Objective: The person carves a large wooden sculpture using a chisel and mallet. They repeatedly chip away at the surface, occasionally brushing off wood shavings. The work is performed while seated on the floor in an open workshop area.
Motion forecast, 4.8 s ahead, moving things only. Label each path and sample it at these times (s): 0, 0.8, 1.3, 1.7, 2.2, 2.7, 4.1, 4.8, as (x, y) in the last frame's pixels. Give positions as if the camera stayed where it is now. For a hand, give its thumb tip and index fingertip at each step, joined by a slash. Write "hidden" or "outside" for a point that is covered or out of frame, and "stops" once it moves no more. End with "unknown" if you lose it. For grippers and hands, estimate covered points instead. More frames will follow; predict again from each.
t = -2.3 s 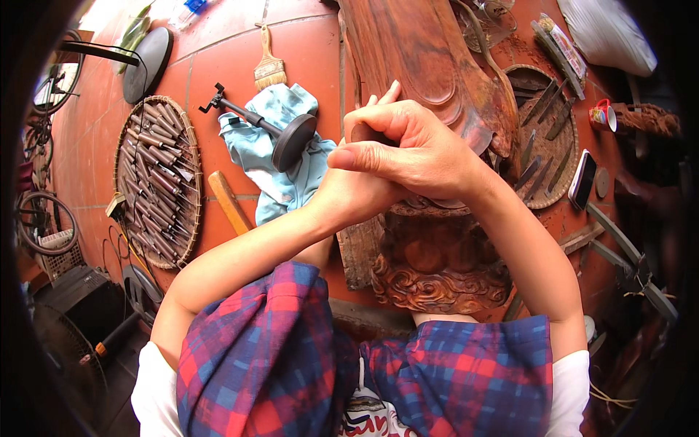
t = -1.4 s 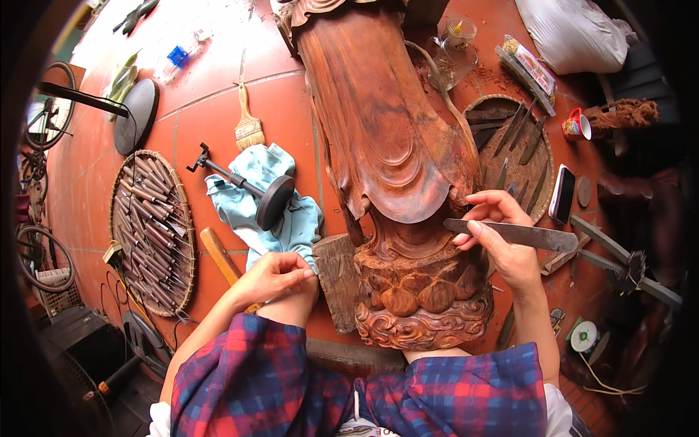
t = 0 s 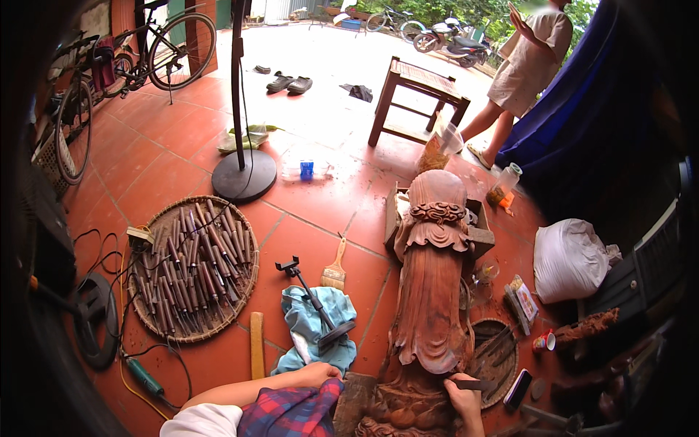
flat dark metal scraper blade: (473, 385) (465, 384) (474, 381) (474, 383) (470, 386) (477, 382) (454, 389) (487, 379)
left hand: (341, 384)/(338, 384) (340, 383)/(336, 384) (340, 382)/(336, 384) (339, 382)/(336, 383) (339, 383)/(335, 384) (338, 383)/(337, 384) (316, 372)/(315, 374) (334, 380)/(327, 383)
right hand: (446, 381)/(448, 383) (437, 384)/(442, 387) (440, 383)/(446, 388) (441, 383)/(446, 388) (440, 386)/(445, 389) (444, 385)/(448, 386) (435, 382)/(440, 380) (465, 380)/(464, 376)

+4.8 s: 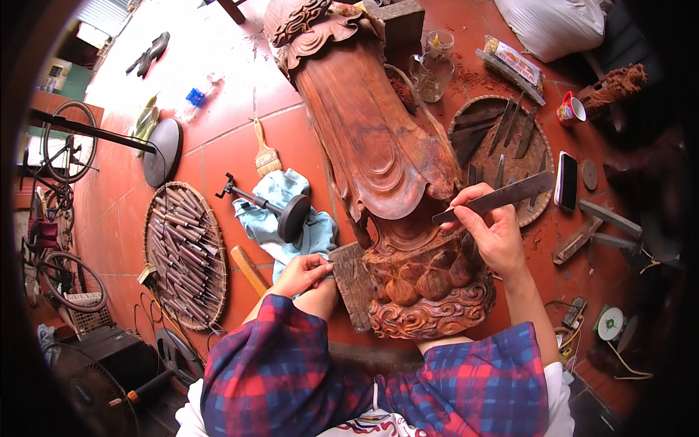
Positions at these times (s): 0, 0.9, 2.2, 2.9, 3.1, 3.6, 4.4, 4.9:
flat dark metal scraper blade: (495, 199) (476, 206) (479, 197) (480, 197) (478, 199) (476, 196) (475, 200) (478, 201)
left hand: (331, 267)/(328, 273) (329, 269)/(329, 273) (339, 265)/(339, 265) (350, 282)/(332, 260) (348, 282)/(329, 260) (340, 283)/(319, 264) stops
right hand: (458, 210)/(454, 204) (443, 214)/(442, 209) (449, 212)/(451, 204) (452, 213)/(454, 206) (448, 215)/(450, 208) (444, 212)/(446, 207) stops

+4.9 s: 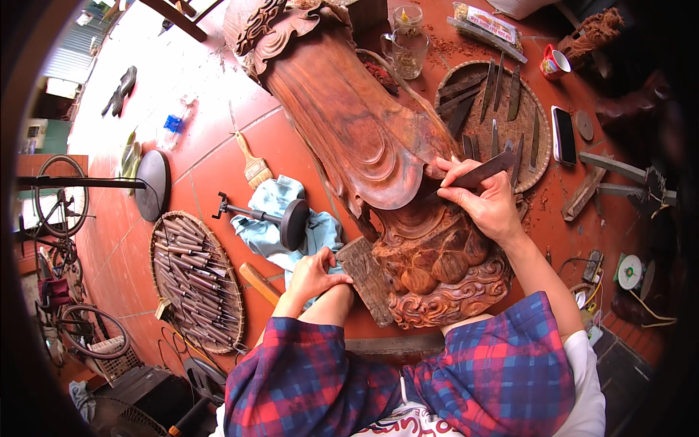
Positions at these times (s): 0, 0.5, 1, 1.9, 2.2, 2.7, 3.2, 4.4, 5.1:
flat dark metal scraper blade: (479, 173) (479, 164) (483, 168) (468, 178) (465, 175) (466, 164) (469, 175) (480, 173) (469, 176)

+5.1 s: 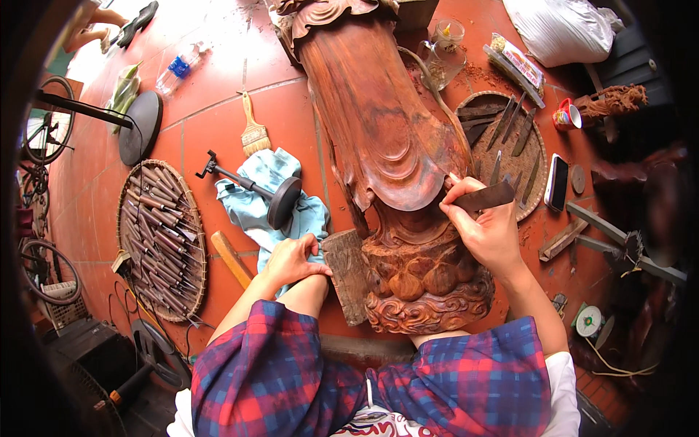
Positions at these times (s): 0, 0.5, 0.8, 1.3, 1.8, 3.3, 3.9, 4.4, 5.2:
flat dark metal scraper blade: (482, 198) (482, 187) (492, 190) (496, 196) (503, 196) (493, 195) (487, 194) (481, 201) (485, 189)
right hand: (455, 201)/(454, 203) (454, 197)/(456, 200) (455, 199)/(458, 198) (461, 208)/(461, 206) (473, 198)/(474, 192) (455, 201)/(462, 197) (453, 197)/(458, 193) (453, 209)/(452, 201) (455, 200)/(455, 192)

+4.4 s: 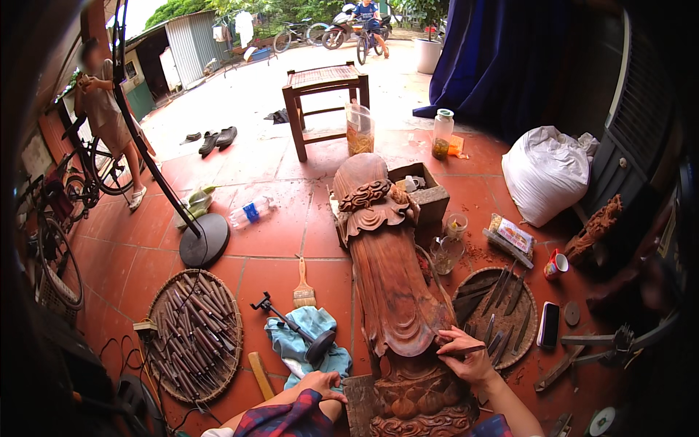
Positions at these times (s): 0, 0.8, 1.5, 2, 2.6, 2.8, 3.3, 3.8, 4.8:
flat dark metal scraper blade: (463, 350) (468, 342) (470, 340) (468, 342) (468, 341) (468, 340) (466, 338) (465, 343) (515, 359)
right hand: (443, 356)/(442, 351) (446, 351)/(446, 345) (447, 350)/(447, 345) (448, 352)/(447, 346) (447, 352)/(446, 347) (448, 353)/(446, 348) (447, 347)/(445, 343) (445, 353)/(444, 349) (508, 370)/(502, 352)

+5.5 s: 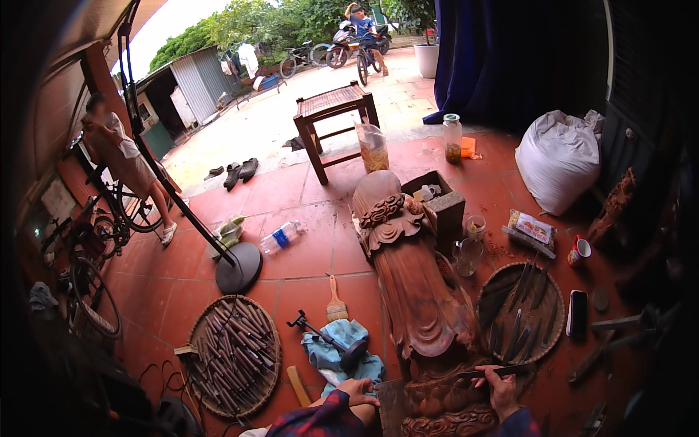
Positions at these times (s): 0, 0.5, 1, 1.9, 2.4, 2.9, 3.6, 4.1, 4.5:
left hand: (379, 404)/(367, 390) (379, 406)/(366, 391) (374, 405)/(360, 391) (378, 404)/(365, 390) (377, 402)/(364, 388) (377, 403)/(362, 389) (375, 401)/(364, 389) (372, 400)/(367, 390) (367, 396)/(355, 393)

